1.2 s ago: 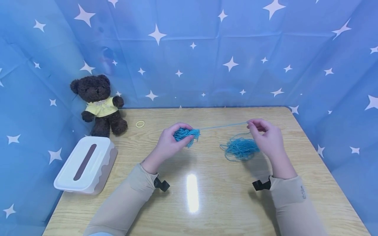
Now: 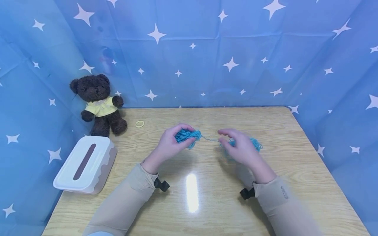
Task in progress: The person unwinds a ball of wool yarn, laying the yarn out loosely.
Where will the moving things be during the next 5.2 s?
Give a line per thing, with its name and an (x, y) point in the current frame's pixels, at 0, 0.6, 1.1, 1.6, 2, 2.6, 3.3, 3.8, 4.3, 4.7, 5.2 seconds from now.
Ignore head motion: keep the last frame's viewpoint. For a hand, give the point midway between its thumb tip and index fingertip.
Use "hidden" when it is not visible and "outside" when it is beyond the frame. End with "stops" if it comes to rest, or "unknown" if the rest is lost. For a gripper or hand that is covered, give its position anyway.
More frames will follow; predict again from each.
right hand: (224, 135) (210, 142) (230, 133) (254, 131) (264, 134) (258, 137) (209, 141) (226, 133) (248, 127) (259, 131) (267, 139)

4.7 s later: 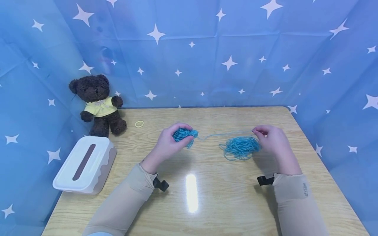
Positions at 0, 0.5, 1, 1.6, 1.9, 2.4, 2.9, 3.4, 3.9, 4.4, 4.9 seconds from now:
right hand: (258, 130) (266, 139) (236, 131) (205, 143) (211, 141) (236, 127) (255, 124) (264, 133) (262, 142) (217, 135) (209, 139)

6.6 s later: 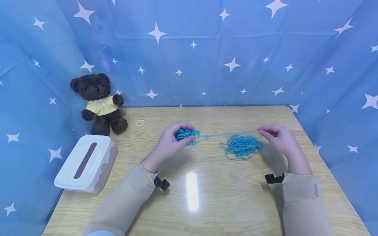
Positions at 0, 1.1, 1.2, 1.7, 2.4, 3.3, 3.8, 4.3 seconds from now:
right hand: (264, 130) (238, 129) (221, 134) (206, 144) (247, 127) (270, 140) (231, 130) (210, 139)

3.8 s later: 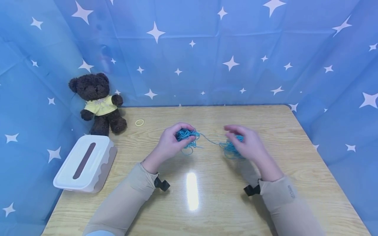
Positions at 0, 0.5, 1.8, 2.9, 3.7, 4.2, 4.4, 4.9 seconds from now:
right hand: (231, 130) (209, 139) (259, 132) (256, 133) (210, 138) (229, 131) (238, 129) (251, 124)

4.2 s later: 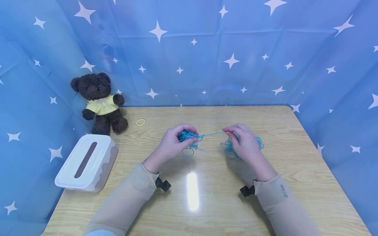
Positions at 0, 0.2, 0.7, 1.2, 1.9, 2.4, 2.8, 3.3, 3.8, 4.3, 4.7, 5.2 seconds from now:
right hand: (230, 131) (239, 129) (253, 124) (265, 130) (266, 135) (217, 133) (213, 138) (236, 127) (254, 123) (264, 131) (269, 136) (244, 130)

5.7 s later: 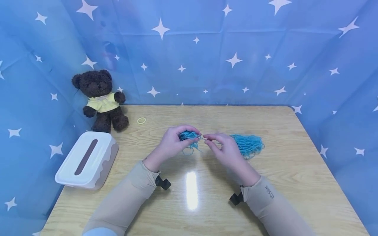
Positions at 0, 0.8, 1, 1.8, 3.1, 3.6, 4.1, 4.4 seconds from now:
right hand: (209, 139) (245, 128) (255, 125) (271, 133) (212, 140) (240, 128) (259, 126) (266, 128)

